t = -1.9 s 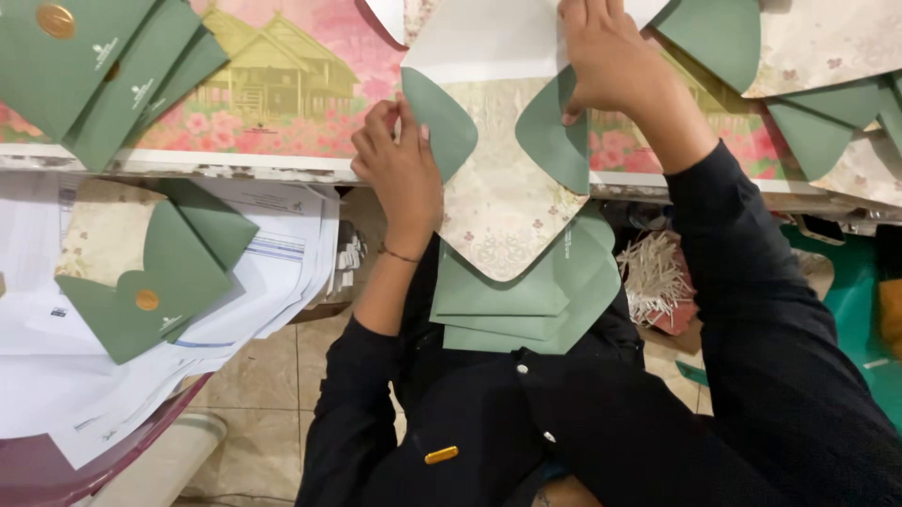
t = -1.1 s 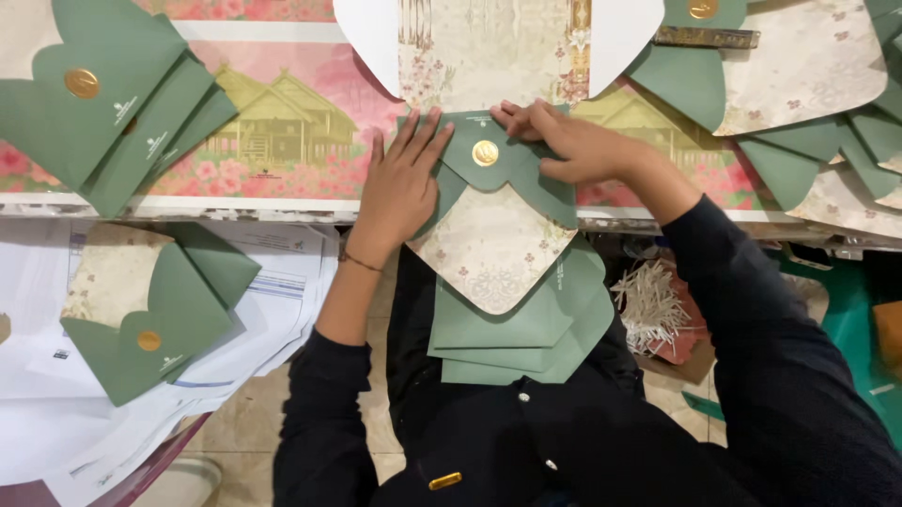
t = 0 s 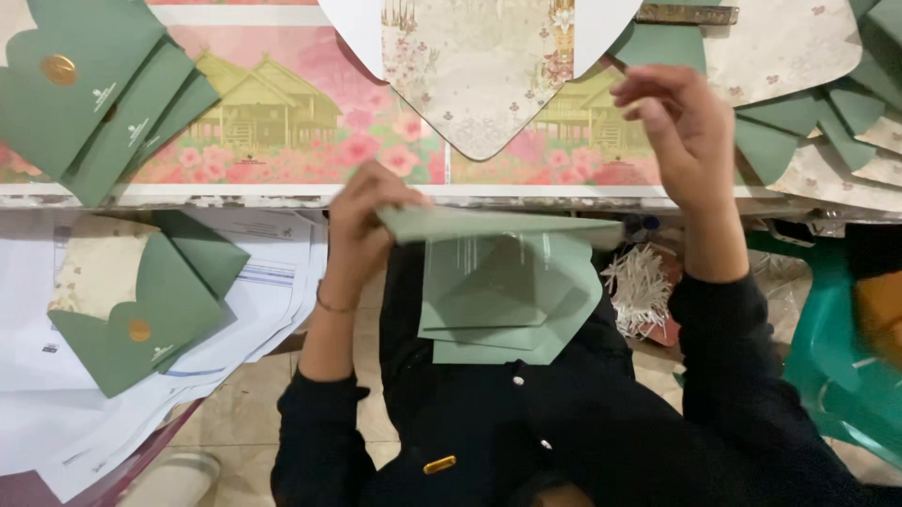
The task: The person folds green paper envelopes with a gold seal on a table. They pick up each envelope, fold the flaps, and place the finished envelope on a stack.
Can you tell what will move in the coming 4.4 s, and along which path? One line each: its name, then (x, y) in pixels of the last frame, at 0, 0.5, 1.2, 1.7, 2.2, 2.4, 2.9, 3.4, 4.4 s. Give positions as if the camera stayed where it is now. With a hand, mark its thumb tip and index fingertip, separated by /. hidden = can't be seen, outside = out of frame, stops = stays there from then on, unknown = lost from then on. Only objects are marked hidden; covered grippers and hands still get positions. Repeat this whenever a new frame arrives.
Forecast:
green envelope with gold seal and floral lining: (496, 225) (508, 308) (497, 304) stops
green envelope with gold seal and floral lining: (479, 35) (476, 64) (489, 167) (487, 165) (492, 154) (483, 163) (479, 154) (477, 159) (481, 164)
left hand: (428, 218)/(427, 195) (449, 302)/(471, 289) (394, 121)/(389, 100) (393, 120)/(392, 115) (368, 172)/(355, 137) (421, 174)/(398, 137) (414, 206)/(408, 130) (423, 170)/(414, 127) (425, 153)/(439, 103)
right hand: (640, 105)/(624, 84) (488, 230)/(474, 155) (559, 94)/(564, 78) (564, 92)/(566, 92) (604, 142)/(583, 117) (537, 157)/(545, 111) (552, 198)/(535, 114) (539, 168)/(535, 114) (542, 140)/(512, 128)

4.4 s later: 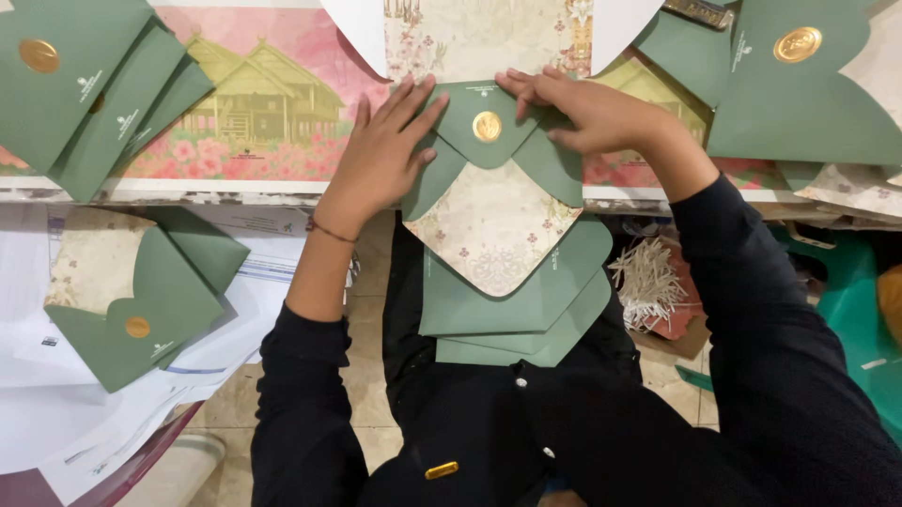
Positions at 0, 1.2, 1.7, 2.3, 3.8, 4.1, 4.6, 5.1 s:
green envelope with gold seal and floral lining: (490, 163) (532, 310) (516, 302) stops
green envelope with gold seal and floral lining: (488, 28) (488, 28) (489, 98) (492, 163) (489, 150) stops
left hand: (431, 149)/(447, 95) (448, 293)/(481, 307) (446, 249)/(473, 241) (413, 122)/(384, 99) (423, 162)/(411, 122) (418, 194)/(420, 121) (423, 165)/(424, 116) (422, 145)/(391, 105)
right hand: (556, 138)/(525, 125) (599, 112)/(591, 74) (513, 213)/(500, 199) (577, 96)/(585, 63) (551, 149)/(552, 100) (570, 184)/(551, 100) (568, 171)/(549, 105) (558, 127)/(553, 37)

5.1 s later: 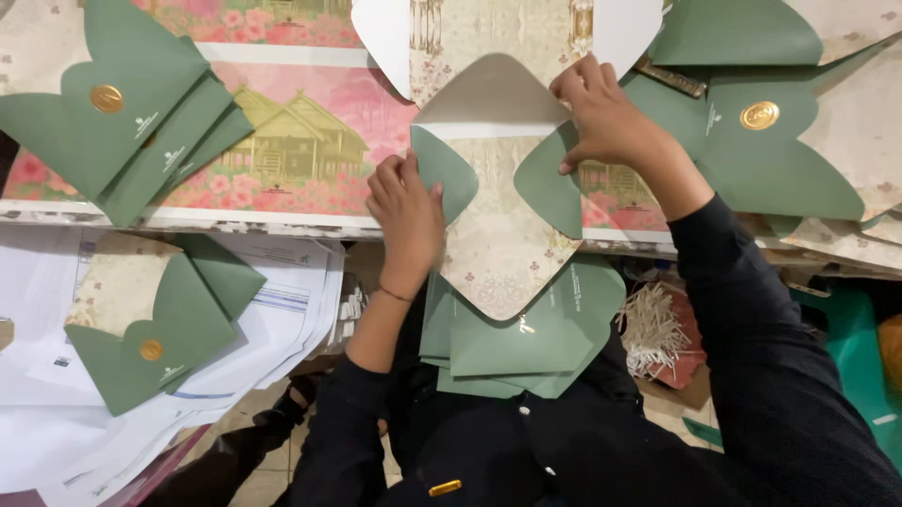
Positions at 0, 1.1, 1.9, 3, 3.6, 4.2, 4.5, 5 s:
green envelope with gold seal and floral lining: (496, 190) (498, 202) (532, 321) (530, 332) stops
green envelope with gold seal and floral lining: (502, 28) (502, 28) (498, 92) (502, 198) (494, 194) (495, 189) stops
left hand: (437, 187)/(411, 152) (467, 191)/(459, 131) (446, 283)/(471, 277) (415, 163)/(410, 149) (419, 199)/(419, 163) (422, 227)/(434, 160) (430, 225)/(435, 161) (429, 194)/(404, 155)
right hand: (561, 175)/(557, 99) (522, 312)/(486, 283) (525, 188)/(505, 170) (581, 142)/(580, 132) (559, 184)/(555, 140) (574, 227)/(546, 149) (569, 231)/(547, 149) (549, 177)/(558, 106)

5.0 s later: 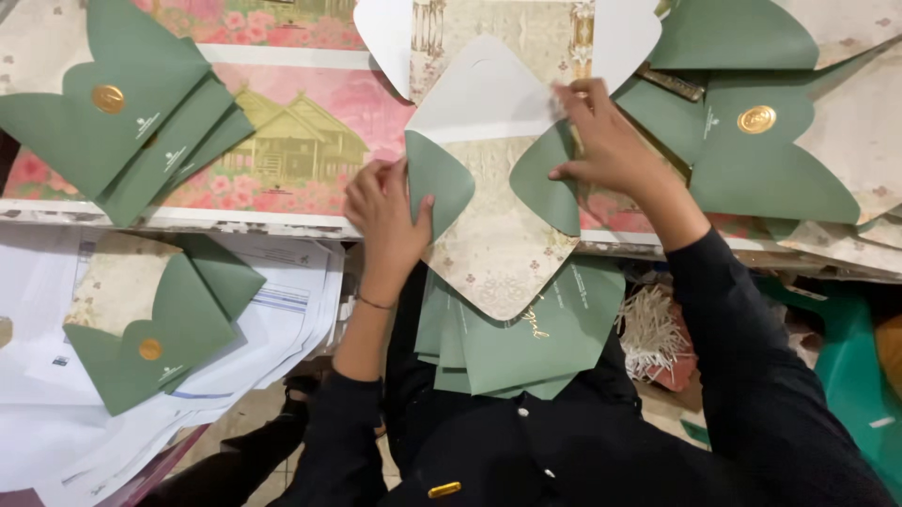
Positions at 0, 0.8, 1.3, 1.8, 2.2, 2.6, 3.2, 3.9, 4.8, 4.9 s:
green envelope with gold seal and floral lining: (493, 190) (493, 193) (496, 190) (498, 189) (499, 187) (532, 281) (534, 328) stops
green envelope with gold seal and floral lining: (503, 23) (503, 23) (503, 23) (503, 23) (503, 23) (503, 23) (492, 114) (493, 146) (503, 213) (499, 211)
left hand: (430, 199)/(406, 160) (440, 194)/(461, 144) (497, 157)/(498, 130) (508, 165)/(510, 121) (507, 157)/(504, 117) (470, 271)/(470, 256) (459, 304)/(494, 286) (456, 186)/(444, 202) (422, 157)/(407, 140) (422, 158)/(404, 149)
right hand: (548, 184)/(558, 113) (546, 182)/(523, 160) (519, 176)/(518, 113) (519, 160)/(553, 106) (508, 264)/(483, 232) (583, 145)/(576, 105) (536, 187)/(522, 175) (565, 175)/(580, 133) (570, 149)/(575, 132) (569, 152)/(572, 132)

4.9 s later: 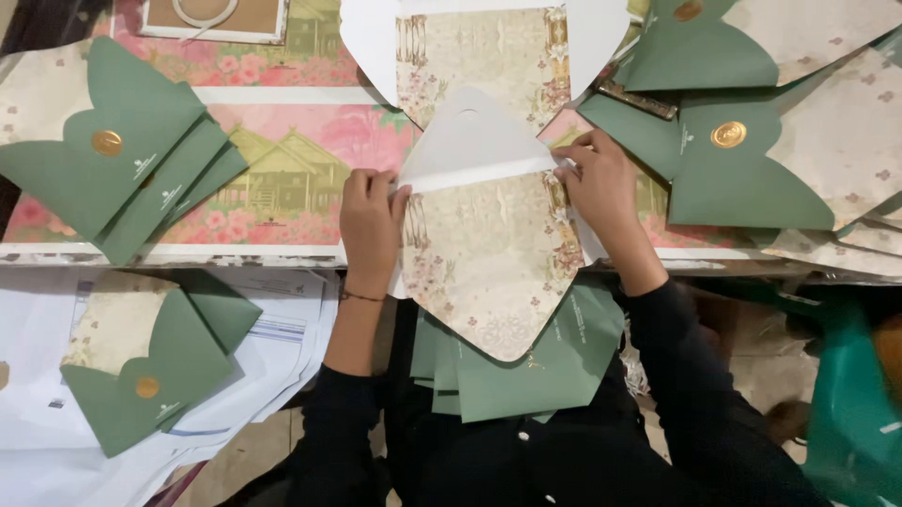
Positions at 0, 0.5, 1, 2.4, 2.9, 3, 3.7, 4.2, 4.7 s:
green envelope with gold seal and floral lining: (486, 237) (492, 235) (490, 232) (481, 218) (482, 215) (485, 217) (486, 218) (485, 213) (472, 216)
left hand: (413, 186)/(395, 178) (415, 184)/(396, 194) (371, 233)/(333, 212) (424, 216)/(423, 182) (428, 210)/(398, 173) (432, 211)/(400, 143) (440, 207)/(453, 162) (469, 193)/(474, 156) (468, 189)/(477, 155)
right hand: (556, 172)/(557, 153) (556, 168)/(563, 163) (654, 178)/(639, 169) (548, 222)/(539, 177) (544, 209)/(540, 134) (543, 207)/(533, 150) (532, 191)/(519, 143) (536, 188)/(550, 138) (493, 249)/(473, 225)

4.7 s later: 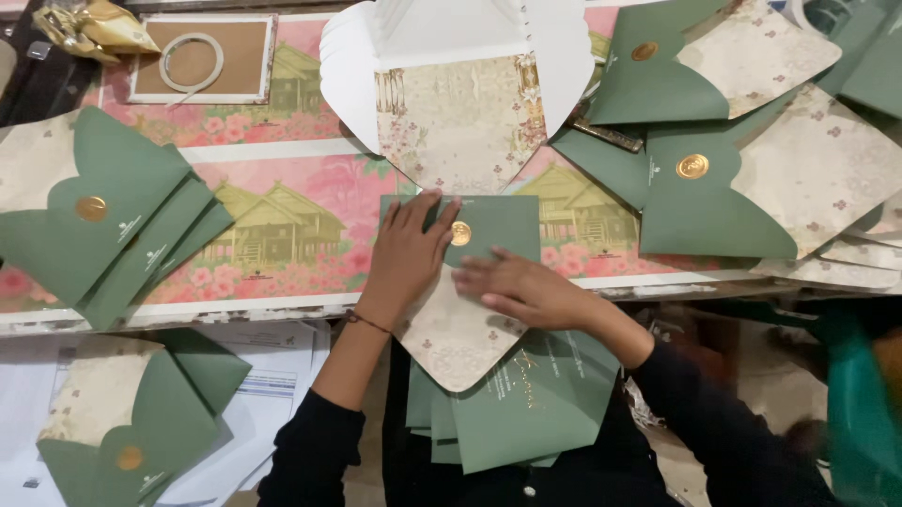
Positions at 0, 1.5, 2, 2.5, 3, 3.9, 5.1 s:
green envelope with gold seal and floral lining: (459, 261) (528, 389) stops
green envelope with gold seal and floral lining: (459, 110) (477, 224) (480, 258) (475, 257) (473, 261) (463, 262) (464, 264)
left hand: (454, 235)/(460, 201) (406, 198)/(398, 170) (393, 221)/(382, 205) (388, 225)/(383, 223) (385, 263)/(377, 232) (409, 295)/(403, 243) (410, 253)/(428, 203)
right hand: (482, 294)/(460, 271) (532, 208)/(535, 189) (539, 192)/(542, 173) (545, 196)/(546, 189) (562, 234)/(544, 206) (540, 291)/(510, 225) (523, 230)/(476, 216)

